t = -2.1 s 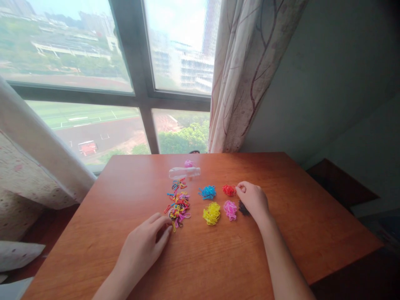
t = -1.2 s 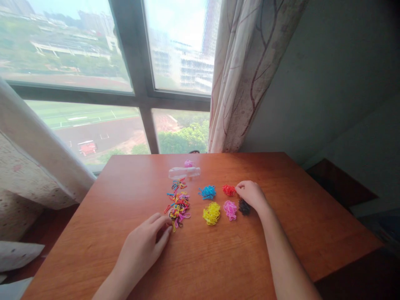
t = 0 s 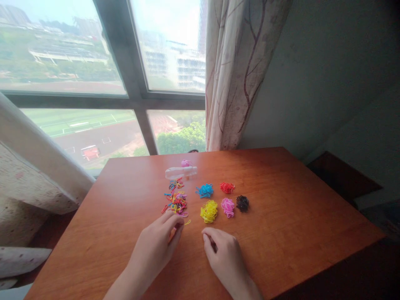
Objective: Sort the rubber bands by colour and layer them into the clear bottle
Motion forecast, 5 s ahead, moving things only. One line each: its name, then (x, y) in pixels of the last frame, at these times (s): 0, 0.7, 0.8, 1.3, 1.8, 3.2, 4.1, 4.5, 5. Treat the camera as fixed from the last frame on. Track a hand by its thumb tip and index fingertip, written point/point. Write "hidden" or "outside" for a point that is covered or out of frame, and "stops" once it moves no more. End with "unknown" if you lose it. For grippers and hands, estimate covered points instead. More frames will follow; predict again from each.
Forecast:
yellow rubber band: (187, 223) (205, 208) (205, 209) hidden hidden hidden hidden hidden hidden
black rubber band: hidden hidden hidden (176, 226) (174, 226) (246, 204) hidden hidden hidden
left hand: (179, 225)/(182, 230) (200, 206)/(202, 211) (201, 208)/(202, 212) (168, 211)/(168, 214) (168, 224)/(171, 227) (168, 224)/(172, 227) (165, 219)/(168, 218) (167, 220)/(171, 217) (169, 221)/(171, 223)
right hand: (208, 236)/(201, 239) (209, 239)/(200, 241) (209, 239)/(200, 241) (202, 235)/(197, 239) (183, 228)/(179, 226) (251, 205)/(249, 204) (197, 233)/(191, 237) (197, 235)/(191, 239) (197, 236)/(192, 240)

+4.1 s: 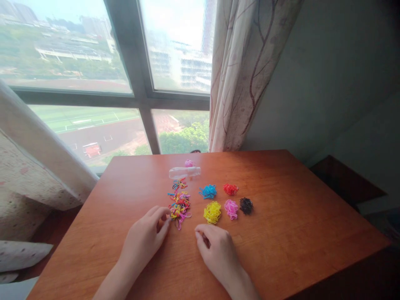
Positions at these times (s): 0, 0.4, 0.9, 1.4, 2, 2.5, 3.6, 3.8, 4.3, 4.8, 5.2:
yellow rubber band: hidden hidden (176, 217) (177, 217) (192, 215) (208, 216) hidden hidden hidden hidden hidden
pink rubber band: hidden hidden hidden hidden hidden hidden (184, 218) (183, 215) (186, 215) (228, 205) hidden
left hand: (168, 219)/(171, 218) (170, 219)/(174, 216) (173, 220)/(174, 222) (173, 220)/(174, 221) (187, 218)/(189, 222) (203, 219)/(206, 222) (171, 220)/(173, 223) stops
right hand: (201, 234)/(195, 237) (200, 236)/(194, 239) (200, 236)/(195, 241) (201, 236)/(196, 241) (201, 240)/(195, 243) (204, 248)/(199, 255) (187, 221)/(185, 221) (185, 217)/(184, 220) (191, 217)/(188, 219) (227, 205)/(225, 209) (216, 217)/(215, 224)

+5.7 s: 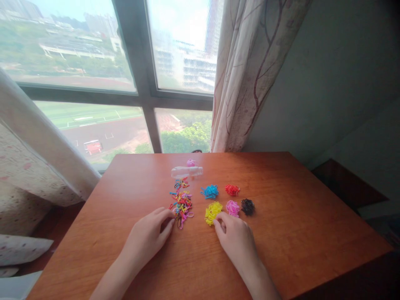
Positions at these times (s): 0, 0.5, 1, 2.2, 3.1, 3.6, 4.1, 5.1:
red rubber band: hidden hidden (183, 219) (197, 214) (236, 186) hidden hidden hidden
yellow rubber band: hidden hidden hidden hidden hidden hidden (178, 217) (220, 219)
left hand: (172, 220)/(175, 224) (172, 221)/(176, 223) (170, 216)/(174, 212) (180, 223)/(185, 222) (175, 223)/(181, 225) (175, 221)/(178, 222) (176, 223)/(177, 228) (219, 212)/(220, 215)
right hand: (218, 221)/(217, 227) (193, 229)/(189, 232) (188, 221)/(185, 225) (202, 213)/(198, 216) (239, 185)/(236, 188) (210, 215)/(205, 221) (200, 235)/(194, 240) (203, 241)/(200, 249)

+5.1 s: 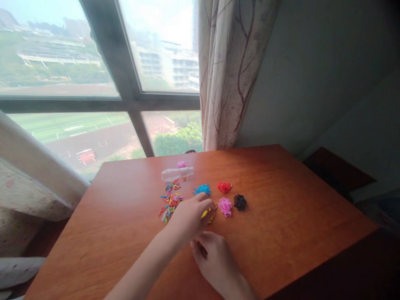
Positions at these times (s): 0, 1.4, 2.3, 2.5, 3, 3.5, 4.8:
pink rubber band: hidden (180, 219) (180, 221) (180, 220) (207, 218) (229, 210) hidden
left hand: (210, 211)/(212, 214) (165, 217)/(167, 220) (170, 228)/(169, 236) (169, 228)/(169, 235) (166, 226)/(169, 232) (167, 226)/(169, 233) (157, 214)/(158, 216)
right hand: (196, 242)/(193, 250) (187, 232)/(185, 229) (190, 222)/(187, 224) (189, 222)/(186, 223) (208, 219)/(206, 222) (233, 213)/(231, 212) (195, 238)/(190, 242)

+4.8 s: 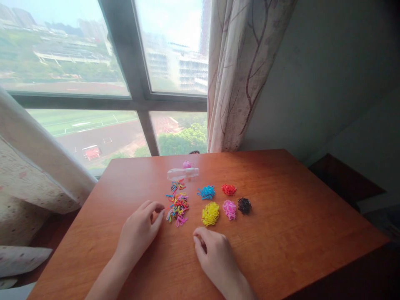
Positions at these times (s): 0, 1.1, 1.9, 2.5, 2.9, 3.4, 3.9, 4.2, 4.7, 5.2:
red rubber band: hidden hidden hidden hidden (184, 218) (188, 220) (207, 207) (234, 189) (232, 190) hidden
left hand: (163, 212)/(163, 214) (237, 183)/(236, 177) (172, 191)/(175, 192) (173, 211)/(179, 201) (169, 212)/(173, 210) (169, 213)/(173, 213) stops
right hand: (199, 238)/(194, 242) (199, 240)/(194, 244) (192, 231)/(186, 231) (188, 223)/(185, 213) (187, 223)/(183, 221) (190, 225)/(188, 224) (209, 209)/(205, 210) (237, 189)/(236, 189) (234, 190)/(233, 191) (209, 210)/(206, 213)

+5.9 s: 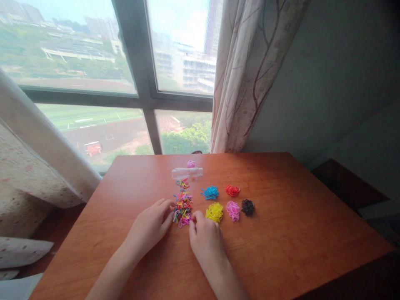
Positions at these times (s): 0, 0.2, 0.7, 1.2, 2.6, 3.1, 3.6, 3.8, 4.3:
pink rubber band: (189, 221) (189, 220) (207, 214) (225, 212) (236, 214) (232, 212) hidden hidden hidden
pink rubber band: hidden hidden hidden hidden (126, 230) (126, 230) (98, 233) (112, 228) hidden
left hand: (172, 213)/(177, 211) (171, 213)/(175, 210) (171, 213)/(171, 216) (172, 211)/(172, 213) (174, 211)/(178, 210) (169, 209)/(171, 208) (101, 232)/(104, 232) (111, 227)/(115, 228) (174, 218)/(177, 220)
right hand: (195, 223)/(192, 224) (195, 224)/(192, 224) (212, 220)/(209, 221) (228, 217)/(226, 220) (239, 215)/(236, 214) (236, 215)/(232, 212) (224, 219)/(219, 219) (220, 222)/(214, 223) (191, 220)/(188, 222)

